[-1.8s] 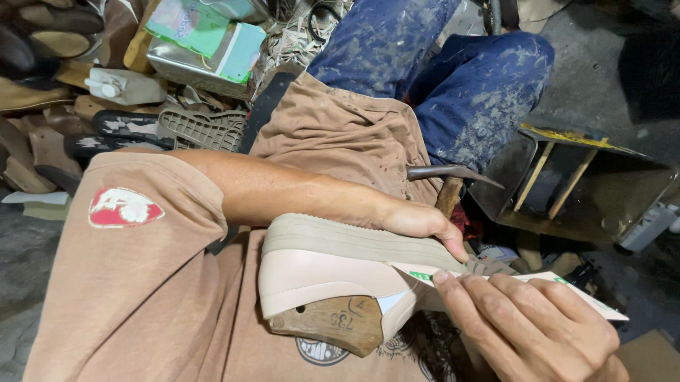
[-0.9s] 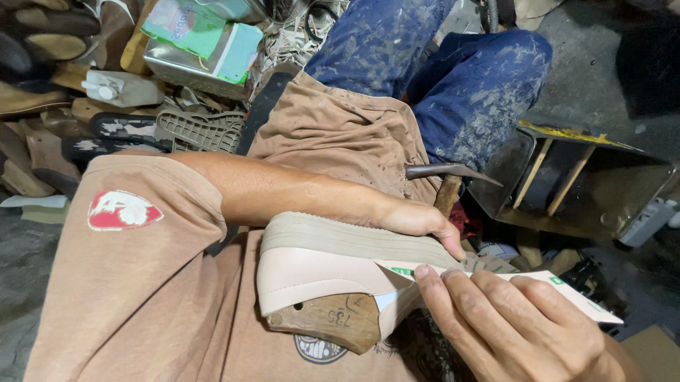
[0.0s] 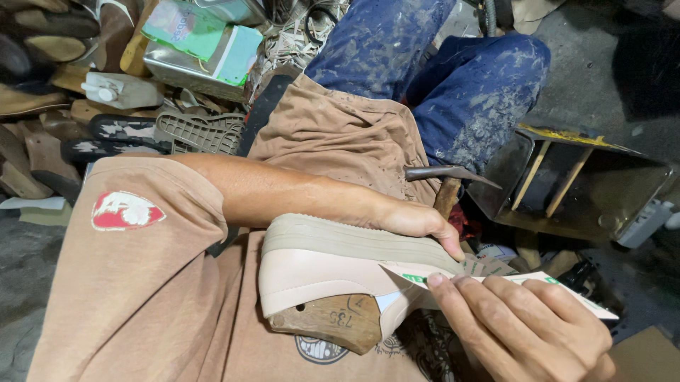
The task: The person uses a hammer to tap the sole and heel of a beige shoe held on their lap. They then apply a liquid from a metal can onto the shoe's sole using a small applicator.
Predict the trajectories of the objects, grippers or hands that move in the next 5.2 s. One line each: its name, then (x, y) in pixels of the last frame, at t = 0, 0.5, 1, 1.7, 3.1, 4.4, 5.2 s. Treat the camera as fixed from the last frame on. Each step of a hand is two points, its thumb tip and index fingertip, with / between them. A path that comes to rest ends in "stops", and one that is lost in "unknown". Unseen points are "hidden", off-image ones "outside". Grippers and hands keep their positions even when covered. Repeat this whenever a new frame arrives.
beige slip-on shoe on a wooden last: (356, 278) (357, 276) (354, 276) (353, 276) (463, 119) (432, 238) (377, 242)
triangular cardboard applicator: (501, 280) (498, 276) (498, 271) (508, 269) (507, 217) (576, 345) (551, 261)
left hand: (463, 261)/(454, 277) (462, 261)/(453, 280) (460, 261)/(453, 281) (462, 262)/(457, 280) (444, 132)/outside (527, 187)/(568, 241) (509, 210)/(522, 242)
right hand: (458, 311)/(440, 285) (455, 315)/(435, 284) (446, 304)/(433, 276) (462, 304)/(444, 278) (511, 198)/(520, 173) (532, 325)/(552, 316) (510, 279)/(510, 221)

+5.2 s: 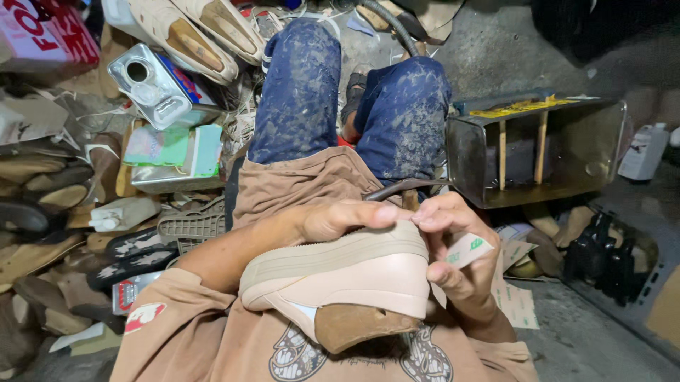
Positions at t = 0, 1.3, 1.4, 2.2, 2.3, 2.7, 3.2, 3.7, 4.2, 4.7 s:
beige slip-on shoe on a wooden last: (338, 281) (318, 186) stops
triangular cardboard applicator: (461, 256) (489, 116) (458, 90) (263, 78) (257, 85) (319, 113) (302, 114) (288, 113) (295, 107) (287, 123)
open metal glue can with blue label: (161, 90) (161, 90) (161, 90) (119, 115) (136, 126) (181, 132) (182, 127) (174, 123) (164, 126) (179, 137)
left hand: (408, 226)/(435, 247) (228, 103)/(199, 86) (198, 104)/(125, 126) (168, 150)/(61, 141) (178, 170)/(50, 147) (220, 204)/(150, 138) (236, 182)/(219, 127) (238, 173)/(229, 117) (232, 177)/(191, 114) (241, 184)/(169, 124)
right hand: (429, 284)/(424, 230) (493, 114)/(501, 87) (459, 89)/(481, 38) (282, 82)/(271, 67) (279, 89)/(264, 76) (341, 115)/(335, 114) (333, 116)/(318, 114) (319, 125)/(301, 114) (325, 104)/(309, 103) (312, 123)/(304, 121)

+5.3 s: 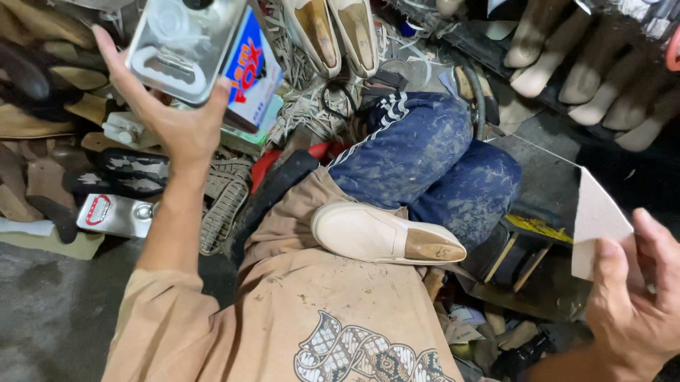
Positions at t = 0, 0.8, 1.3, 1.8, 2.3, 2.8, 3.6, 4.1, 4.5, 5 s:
beige slip-on shoe on a wooden last: (387, 236) (387, 236) (380, 240) (395, 326) (411, 359) outside (383, 377) (377, 372) (379, 376) (380, 378)
triangular cardboard applicator: (600, 228) (588, 260) (577, 289) (539, 330) (521, 373) outside outside outside outside outside
open metal glue can with blue label: (207, 58) (257, 38) (264, 47) stops
left hand: (226, 83)/(100, 44) (289, 54)/(216, 53) (455, 260)/(462, 189) (485, 380)/(477, 301) outside/(457, 337) outside/(407, 373) outside/(404, 370) outside/(402, 364) stops
right hand: (607, 239)/(645, 213) (594, 276)/(615, 272) (594, 297)/(588, 291) (556, 339)/(556, 328) (539, 381)/(537, 357) outside outside outside outside outside

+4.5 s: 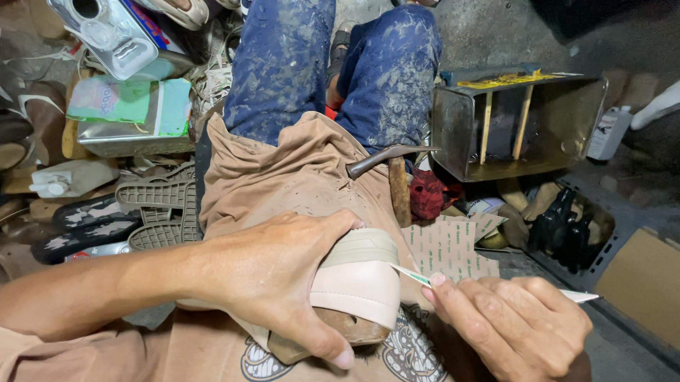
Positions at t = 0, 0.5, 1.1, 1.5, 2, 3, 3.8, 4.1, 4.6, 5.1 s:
beige slip-on shoe on a wooden last: (345, 286) (350, 289) (337, 280) (324, 274) (331, 279) (282, 135) (323, 166) (302, 195) (255, 123) (305, 85)
triangular cardboard applicator: (478, 288) (497, 290) (490, 286) (490, 286) (481, 283) (481, 12) outside stops
left hand: (346, 371)/(347, 265) (348, 367)/(349, 267) (340, 362)/(347, 253) (330, 360)/(346, 250) (339, 363)/(351, 252) (301, 213)/(309, 87) (308, 246)/(316, 110) (307, 290)/(329, 168) (216, 259)/outside (268, 111)/outside
right hand: (430, 301)/(438, 286) (448, 324)/(437, 292) (447, 317)/(436, 290) (443, 306)/(449, 291) (433, 301)/(437, 283) outside (340, 204)/(289, 135) (357, 282)/(331, 224) (429, 107)/(418, 101) (457, 171)/(469, 154)

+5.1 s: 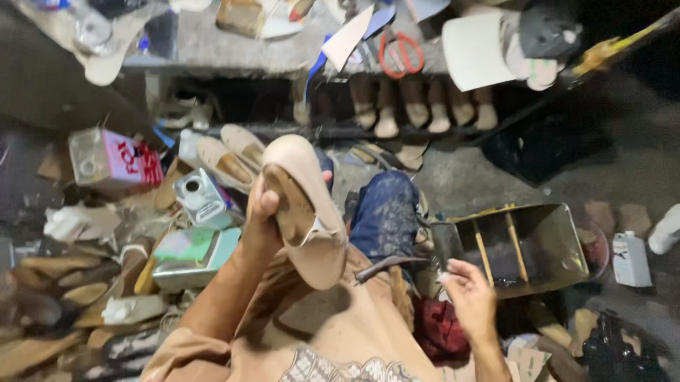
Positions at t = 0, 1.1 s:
beige slip-on shoe on a wooden last: (304, 210) (304, 250)
left hand: (274, 203)/(305, 167) (241, 240)/(289, 228)
right hand: (445, 284)/(452, 269) (344, 332)/(371, 266)

